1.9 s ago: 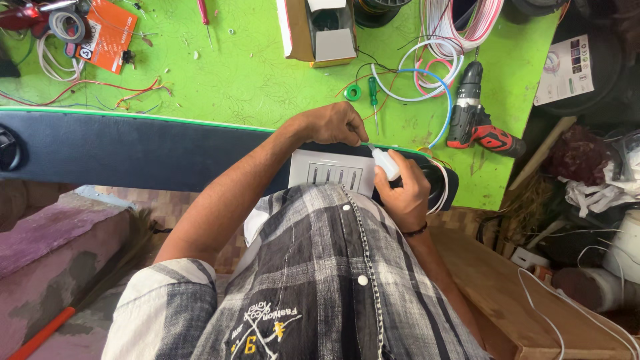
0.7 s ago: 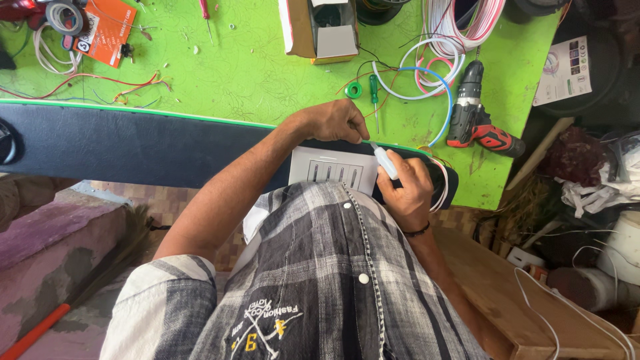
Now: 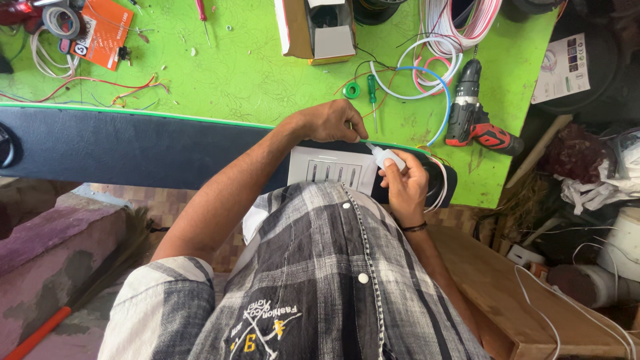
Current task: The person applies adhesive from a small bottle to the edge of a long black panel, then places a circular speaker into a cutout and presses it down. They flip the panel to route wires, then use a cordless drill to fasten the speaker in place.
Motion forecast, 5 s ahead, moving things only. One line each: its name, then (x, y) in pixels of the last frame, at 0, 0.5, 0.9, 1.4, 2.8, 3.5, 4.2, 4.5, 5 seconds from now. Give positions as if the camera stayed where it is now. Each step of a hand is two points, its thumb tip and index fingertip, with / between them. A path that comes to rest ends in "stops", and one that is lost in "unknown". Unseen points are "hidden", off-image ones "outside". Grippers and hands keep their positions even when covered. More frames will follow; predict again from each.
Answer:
small white glue bottle: (388, 160) (380, 141) (366, 130) (399, 127) (396, 122) stops
left hand: (355, 143)/(364, 139) (346, 123)/(354, 120) (333, 110)/(342, 107) (301, 124)/(309, 120) (336, 141)/(342, 135) (329, 145)/(334, 140) (314, 148)/(326, 141) (310, 144)/(325, 142) (304, 136)/(322, 141)
right hand: (388, 163)/(388, 153) (379, 144)/(379, 136) (371, 129)/(370, 122) (402, 139)/(400, 121) (427, 127)/(428, 117) (351, 152)/(346, 145) (351, 156)/(340, 146) stops

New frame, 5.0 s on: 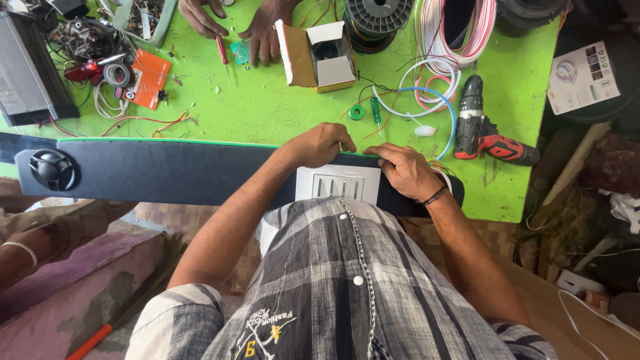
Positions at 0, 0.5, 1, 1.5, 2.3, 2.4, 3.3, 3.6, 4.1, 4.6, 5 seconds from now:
left hand: (334, 144)/(351, 149) (347, 156)/(355, 151) (348, 157)/(367, 153) (367, 174)/(369, 158) (392, 191)/(393, 153) (392, 189)/(394, 153) (361, 149)/(385, 130) (350, 139)/(359, 137) (343, 151)/(348, 146) (359, 152)/(348, 147) (352, 147)/(350, 144)
right hand: (381, 162)/(367, 153) (382, 162)/(368, 153) (385, 162)/(378, 154) (420, 164)/(417, 159) (439, 165)/(433, 158) (441, 171)/(435, 162) (403, 166)/(401, 153) (404, 168)/(391, 147) (402, 169)/(392, 148) (421, 148)/(424, 129) (417, 139)/(425, 106)

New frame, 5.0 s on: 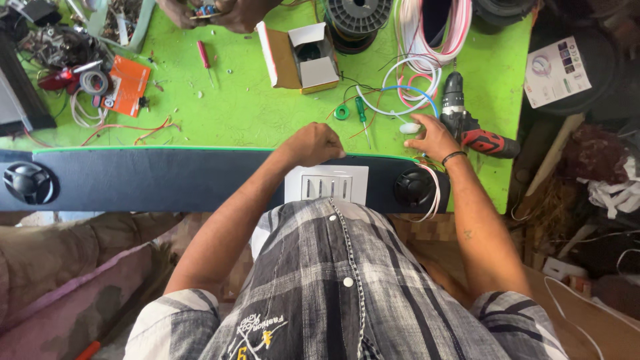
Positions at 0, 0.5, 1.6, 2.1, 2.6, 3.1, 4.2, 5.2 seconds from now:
small white glue bottle: (410, 128) (452, 135) (414, 180) (416, 175) (416, 173) (411, 174) stops
left hand: (339, 153)/(337, 150) (370, 153)/(363, 153) (377, 156)/(376, 157) (379, 164)/(382, 160) (377, 163)/(382, 158) (378, 159)/(381, 155) stops
right hand: (401, 142)/(408, 111) (441, 141)/(442, 128) (414, 183)/(416, 175) (416, 176)/(416, 170) (417, 175)/(417, 166) (410, 175)/(413, 166) (403, 174)/(411, 164) (405, 173)/(411, 164)

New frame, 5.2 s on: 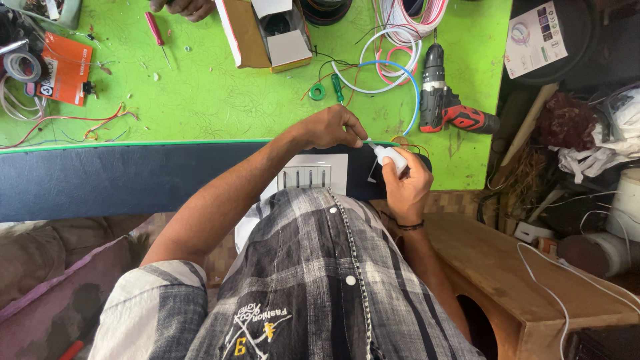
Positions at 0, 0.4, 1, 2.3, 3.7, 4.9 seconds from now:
small white glue bottle: (391, 159) (392, 158) (388, 160) (385, 158) (404, 110) (405, 167)
right hand: (387, 159)/(394, 149) (387, 158)/(395, 148) (382, 159)/(390, 147) (378, 157)/(387, 148) (395, 113)/(402, 96) (408, 175)/(403, 161)

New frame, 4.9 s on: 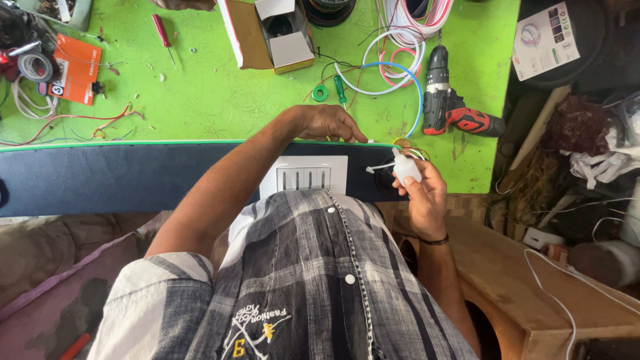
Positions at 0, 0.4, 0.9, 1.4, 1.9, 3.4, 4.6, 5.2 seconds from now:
small white glue bottle: (406, 169) (396, 173) (375, 163) (374, 162) (377, 162) (404, 139) stops
left hand: (350, 143)/(361, 143) (351, 143)/(363, 143) (351, 143)/(363, 143) (350, 141)/(364, 143) (349, 141)/(362, 142) (346, 141)/(357, 142) (329, 141)/(367, 143) (328, 139)/(372, 142)
right hand: (409, 177)/(404, 163) (399, 178)/(396, 165) (370, 166)/(377, 153) (369, 164)/(375, 153) (375, 164)/(378, 154) (403, 143)/(403, 137) (399, 144)/(407, 139) (397, 145)/(409, 141)

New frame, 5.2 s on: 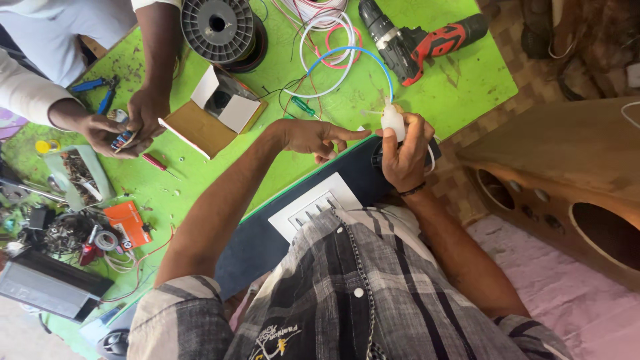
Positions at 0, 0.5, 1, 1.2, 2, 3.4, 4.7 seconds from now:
left hand: (329, 159)/(368, 135) (332, 158)/(350, 144) (333, 156)/(351, 143) (334, 156)/(351, 145) (361, 140)/(353, 136) (364, 143)/(365, 132) (357, 138)/(367, 132)

